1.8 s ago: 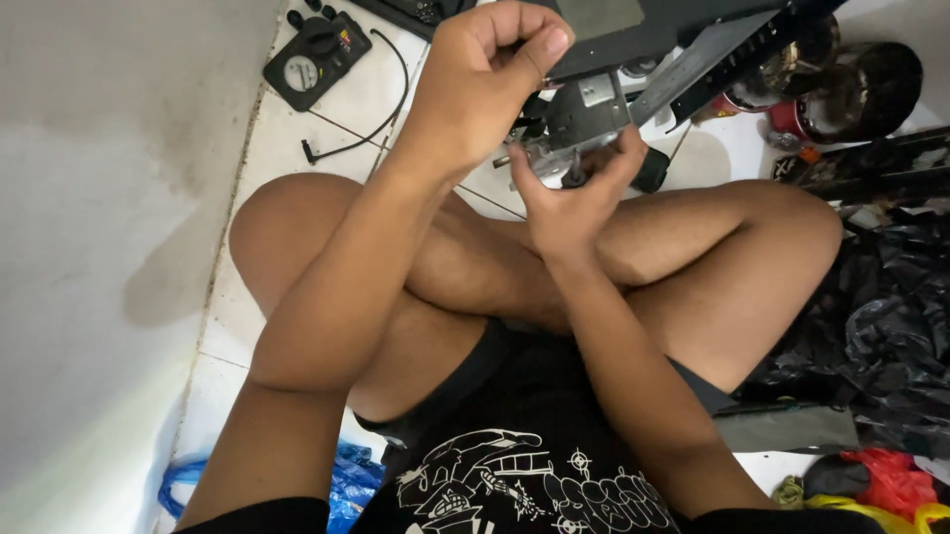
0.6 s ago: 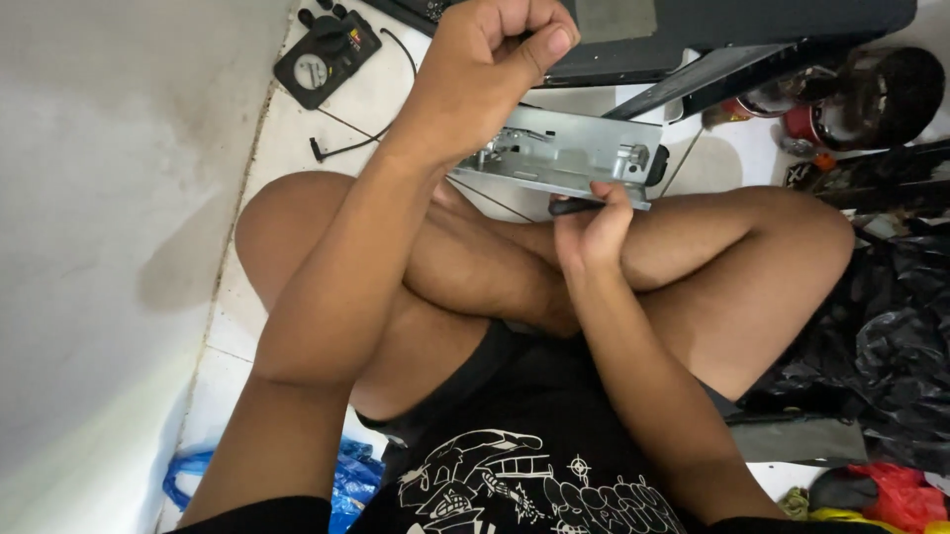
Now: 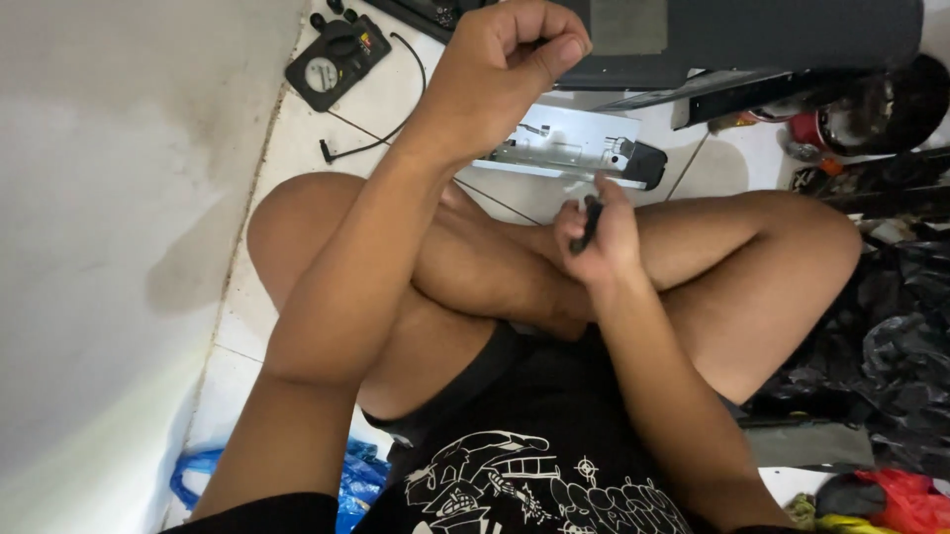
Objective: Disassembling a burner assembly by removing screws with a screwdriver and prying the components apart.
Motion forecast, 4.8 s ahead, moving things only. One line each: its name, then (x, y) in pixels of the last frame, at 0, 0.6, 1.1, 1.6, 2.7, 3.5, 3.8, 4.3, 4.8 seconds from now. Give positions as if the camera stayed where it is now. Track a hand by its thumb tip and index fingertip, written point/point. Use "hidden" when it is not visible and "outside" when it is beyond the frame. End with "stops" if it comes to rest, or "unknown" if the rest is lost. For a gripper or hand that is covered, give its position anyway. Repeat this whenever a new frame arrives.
dark gray stove casing: (712, 42) (725, 40) (705, 41) (718, 58) (701, 79) (728, 42) (726, 38) (703, 19) (721, 9)
black-handled screwdriver: (589, 220) (866, 140) hidden hidden hidden (859, 118) (839, 137) (838, 135) (864, 128)
left hand: (573, 55)/(583, 54) (560, 44)/(570, 42) (533, 30)/(542, 28) outside outside (733, 86)/(804, 21) (759, 81)/(803, 19) (820, 49)/outside (845, 61)/(900, 18)
right hand: (595, 182)/(586, 191) (804, 119)/(916, 92) (801, 97)/(855, 59) (847, 86)/(905, 68) (851, 83)/(916, 69) (815, 117)/(890, 80) (825, 156)/(848, 103) (836, 147)/(844, 116) (849, 140)/(871, 111)

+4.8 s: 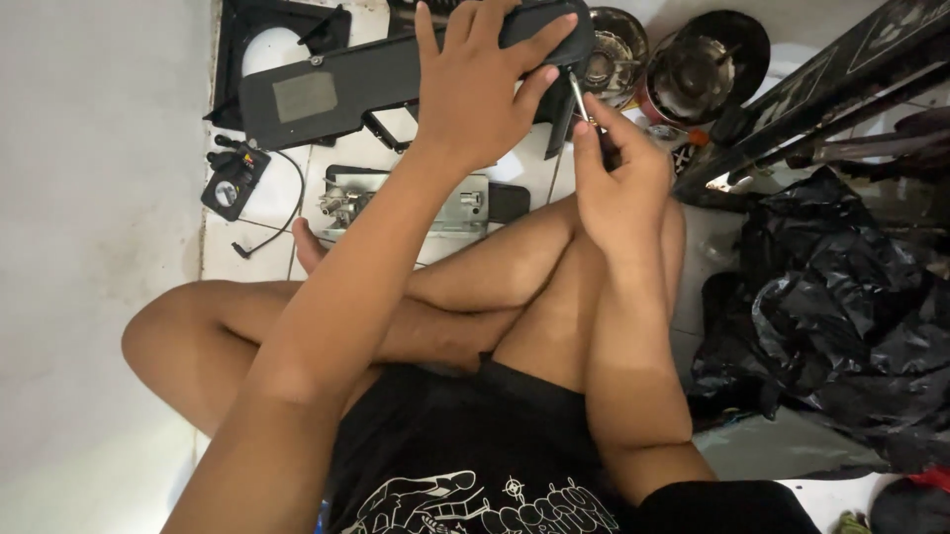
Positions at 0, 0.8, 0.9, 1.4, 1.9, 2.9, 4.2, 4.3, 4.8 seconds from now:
dark gray stove casing: (413, 71) (415, 83) (416, 84) (415, 86) (414, 92) (415, 95) (417, 98) (415, 99) (410, 99)
black-handled screwdriver: (591, 119) (593, 129) (590, 130) (583, 115) (586, 135) (593, 135) (592, 143) (596, 143) (586, 140)
right hand: (583, 134)/(591, 103) (583, 139)/(587, 110) (581, 138)/(586, 111) (594, 129)/(573, 131) (603, 145)/(625, 96) (593, 155)/(627, 109) (604, 156)/(619, 117) (592, 161)/(617, 118) (593, 155)/(619, 114)

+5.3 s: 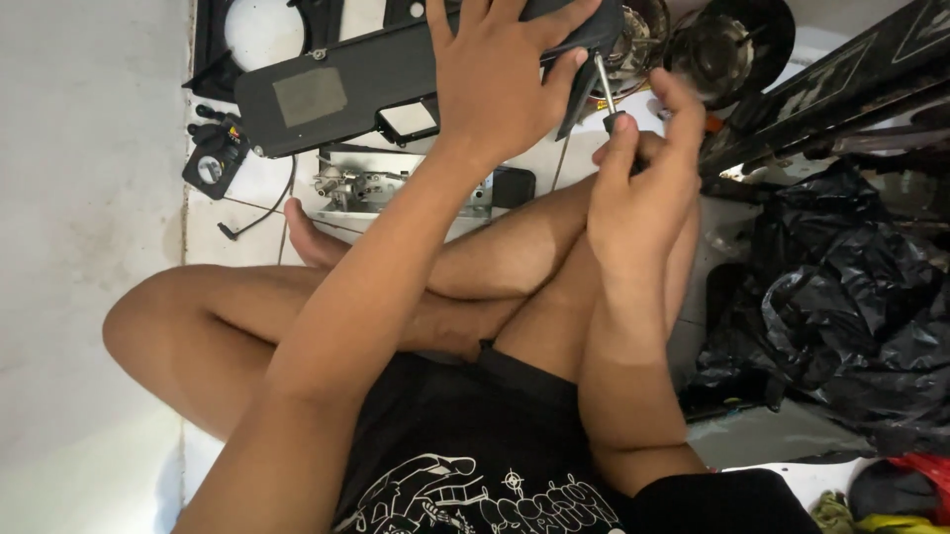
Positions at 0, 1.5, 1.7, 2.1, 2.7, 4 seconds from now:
black-handled screwdriver: (612, 114) (641, 117) (638, 89) (636, 84) (623, 91) (602, 138)
right hand: (623, 130)/(657, 81) (613, 120)/(615, 111) (610, 71)/(600, 80) (606, 65)/(597, 72) (603, 76)/(610, 68) (616, 124)/(596, 94)

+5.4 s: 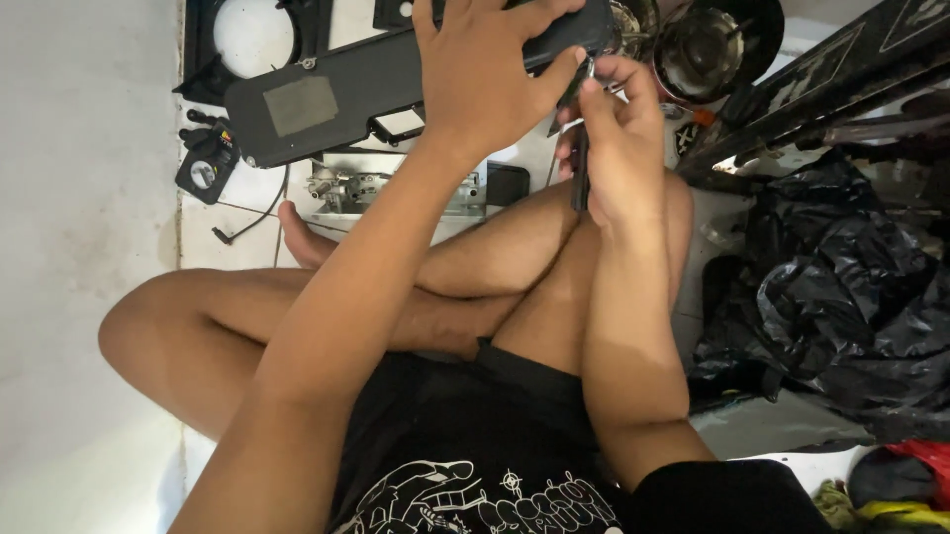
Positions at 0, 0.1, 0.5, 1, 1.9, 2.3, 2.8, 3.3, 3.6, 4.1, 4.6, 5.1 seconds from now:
dark gray stove casing: (416, 74) (415, 73) (414, 75) (408, 65) (407, 77) (400, 68) (393, 69) (401, 60) (411, 59) (419, 60) (403, 74) (393, 66)
black-handled screwdriver: (582, 141) (576, 154) (571, 159) hidden hidden hidden hidden hidden hidden hidden hidden (540, 142)
small screw: hidden (589, 62) (601, 47) (572, 66) (521, 98) hidden hidden hidden hidden hidden hidden hidden
left hand: (573, 54)/(571, 4) (573, 54)/(569, 4) (565, 52)/(566, 3) (541, 76)/(568, 12) (515, 126)/(514, 113) (499, 135)/(510, 136) (290, 139)/(301, 141) (247, 113)/(261, 116) (248, 115)/(260, 110) (205, 81)/(211, 83) (437, 146)/(396, 131) (423, 99)/(438, 104)
right hand: (590, 87)/(594, 68) (587, 79)/(588, 69) (593, 57)/(578, 69) (612, 78)/(605, 85) (523, 115)/(524, 107) (516, 128)/(510, 102) (512, 104)/(509, 81) (514, 97)/(509, 90) (526, 99)/(514, 97) (546, 118)/(525, 82) (548, 135)/(528, 87) (538, 129)/(561, 80)

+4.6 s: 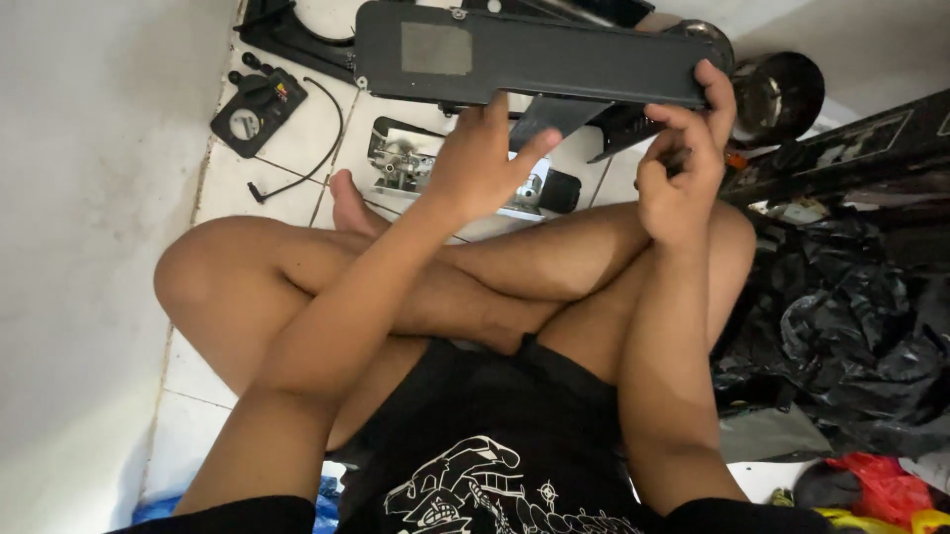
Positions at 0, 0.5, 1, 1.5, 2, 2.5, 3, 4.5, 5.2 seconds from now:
dark gray stove casing: (537, 67) (527, 57) (517, 54) (512, 69) stops
black-handled screwdriver: hidden (659, 157) (596, 158) (591, 153) (584, 153) (584, 155) (584, 155) (584, 177) (587, 173)
left hand: (551, 139)/(505, 117) (549, 94)/(551, 102) (547, 82)/(535, 111) (556, 93)/(553, 106) (554, 89)/(553, 98) (553, 89)/(552, 99) (551, 90)/(552, 96) (549, 91)/(551, 100) (548, 86)/(548, 90)
right hand: (650, 154)/(650, 108) (655, 146)/(702, 109) (586, 167)/(600, 114) (586, 168)/(590, 112) (578, 165)/(587, 113) (577, 169)/(586, 117) (576, 167)/(586, 119) (616, 136)/(575, 134) (601, 155)/(576, 140)

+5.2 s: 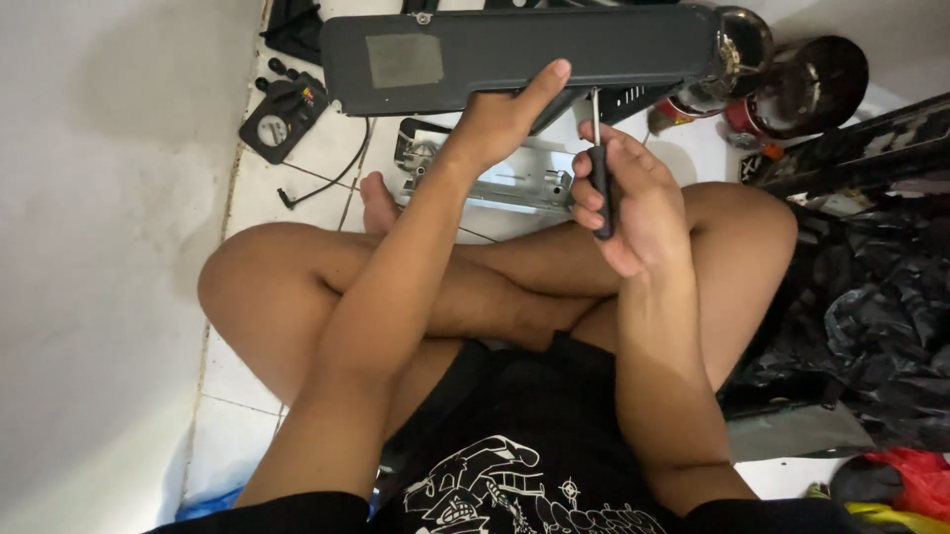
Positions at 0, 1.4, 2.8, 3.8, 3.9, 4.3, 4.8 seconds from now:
dark gray stove casing: (517, 59) (517, 57) (536, 71) (533, 64) (536, 66) (524, 79) (526, 78)
black-handled screwdriver: (600, 163) (605, 168) (588, 159) (622, 124) (626, 126) (563, 216) (541, 240)
left hand: (557, 73)/(558, 78) (562, 75)/(556, 92) (583, 87)/(591, 95) (581, 88)/(590, 84) (586, 95)/(592, 85) (558, 141)/(517, 116) (527, 208)/(531, 169)
right hand: (613, 144)/(588, 128) (626, 140)/(593, 118) (624, 93)/(615, 94) (613, 91)/(625, 84) (615, 98)/(625, 91) (581, 151)/(584, 156) (537, 181)/(537, 181)

